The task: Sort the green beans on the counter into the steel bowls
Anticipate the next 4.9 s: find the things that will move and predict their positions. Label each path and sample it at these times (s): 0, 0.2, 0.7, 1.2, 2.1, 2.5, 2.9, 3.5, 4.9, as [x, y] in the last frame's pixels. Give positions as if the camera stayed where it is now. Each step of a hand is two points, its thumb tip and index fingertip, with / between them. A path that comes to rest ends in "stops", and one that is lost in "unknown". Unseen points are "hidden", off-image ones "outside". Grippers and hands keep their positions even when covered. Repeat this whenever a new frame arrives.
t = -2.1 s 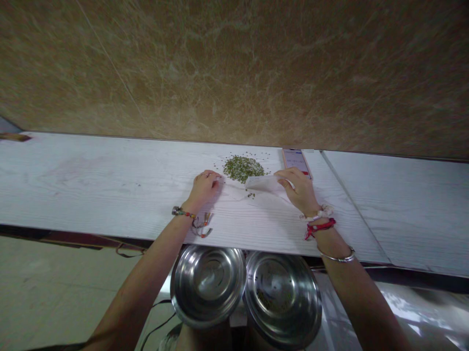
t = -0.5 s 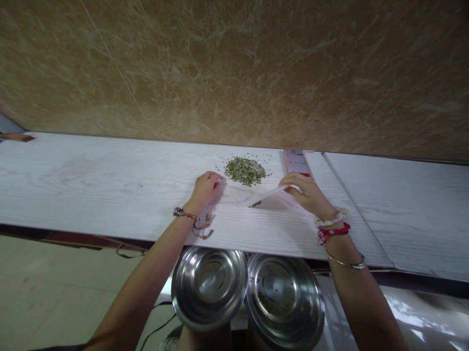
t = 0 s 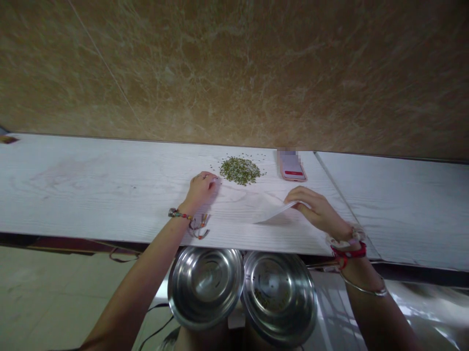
white paper card: [274, 208] [276, 223] [279, 229] [301, 224] [277, 231] [288, 254] [288, 222] [255, 168] [271, 176]
left hand: [212, 183]/[218, 179] [212, 182]/[219, 179] [238, 207]/[244, 204] [238, 205]/[244, 203] [237, 206]/[243, 202] [236, 206]/[243, 203] [235, 201]/[242, 200] [211, 181]/[217, 180] [214, 183]/[215, 178]
right hand: [290, 203]/[283, 206] [297, 213]/[289, 217] [300, 226]/[291, 228] [327, 231]/[316, 224] [299, 228]/[290, 228] [314, 245]/[304, 249] [310, 219]/[302, 216] [270, 164]/[263, 163] [286, 172]/[280, 169]

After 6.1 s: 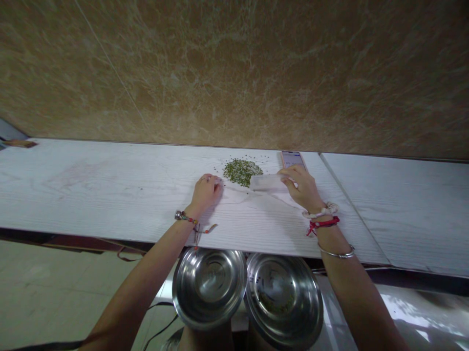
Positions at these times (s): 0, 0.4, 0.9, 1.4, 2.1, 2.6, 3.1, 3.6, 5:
white paper card: [267, 182] [268, 183] [263, 183] [265, 193] [294, 252] [286, 210] [256, 169] [256, 178] [252, 186]
right hand: [283, 178]/[275, 176] [284, 178]/[277, 177] [278, 180]/[271, 178] [280, 185]/[275, 187] [319, 248]/[309, 249] [308, 206]/[299, 204] [270, 167]/[264, 165] [272, 175]/[265, 173] [268, 181]/[261, 180]

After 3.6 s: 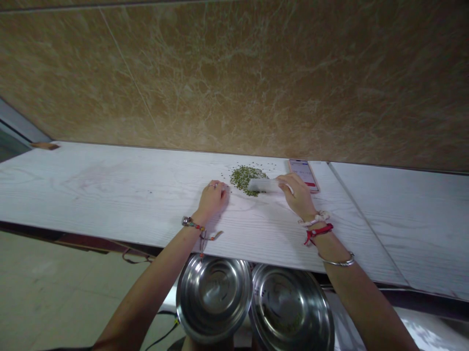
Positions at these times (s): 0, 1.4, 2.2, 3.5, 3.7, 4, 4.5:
white paper card: [264, 185] [259, 193] [255, 195] [276, 195] [272, 197] [276, 194] [273, 196]
right hand: [279, 183]/[273, 181] [276, 189]/[269, 188] [271, 192]/[263, 191] [290, 189]/[285, 187] stops

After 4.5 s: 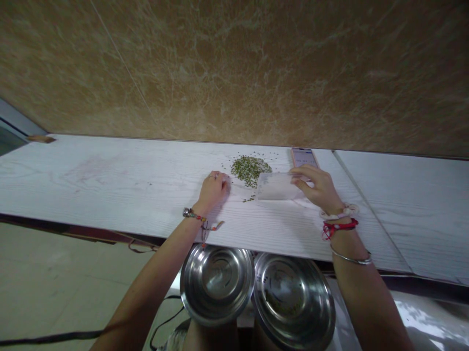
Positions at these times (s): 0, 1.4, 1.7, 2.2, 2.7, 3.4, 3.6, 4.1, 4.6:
right hand: [292, 178]/[286, 177] [290, 179]/[284, 177] [291, 177]/[286, 175] [288, 178]/[283, 176] [289, 178]/[284, 176] [289, 176]/[284, 173] [287, 177]/[281, 174] [287, 178]/[281, 175] [281, 180]/[276, 177]

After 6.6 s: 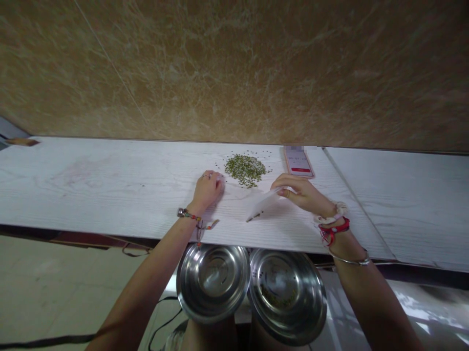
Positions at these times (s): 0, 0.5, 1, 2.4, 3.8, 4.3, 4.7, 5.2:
white paper card: [262, 204] [277, 218] [289, 240] [263, 177] [270, 182] stops
right hand: [274, 191]/[269, 193] [290, 206]/[285, 210] [309, 229]/[301, 231] [279, 174]/[271, 172] [286, 178]/[279, 176] stops

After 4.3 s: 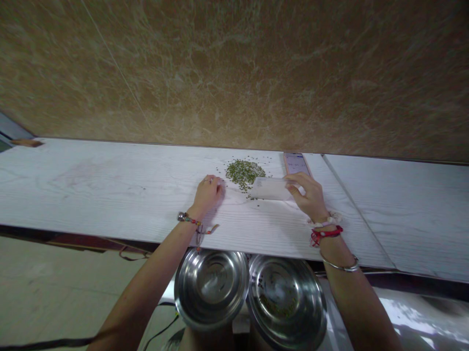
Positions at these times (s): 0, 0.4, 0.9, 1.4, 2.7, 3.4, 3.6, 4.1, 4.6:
white paper card: [270, 188] [271, 188] [271, 190] [275, 192] [274, 213] [286, 241] [279, 207] [266, 181] [272, 185]
right hand: [287, 184]/[280, 182] [287, 184]/[281, 182] [288, 184]/[282, 183] [290, 186]/[285, 183] [288, 203]/[282, 203] [305, 227]/[297, 229] [297, 199]/[290, 198] [282, 180]/[276, 178] [291, 187]/[281, 184]

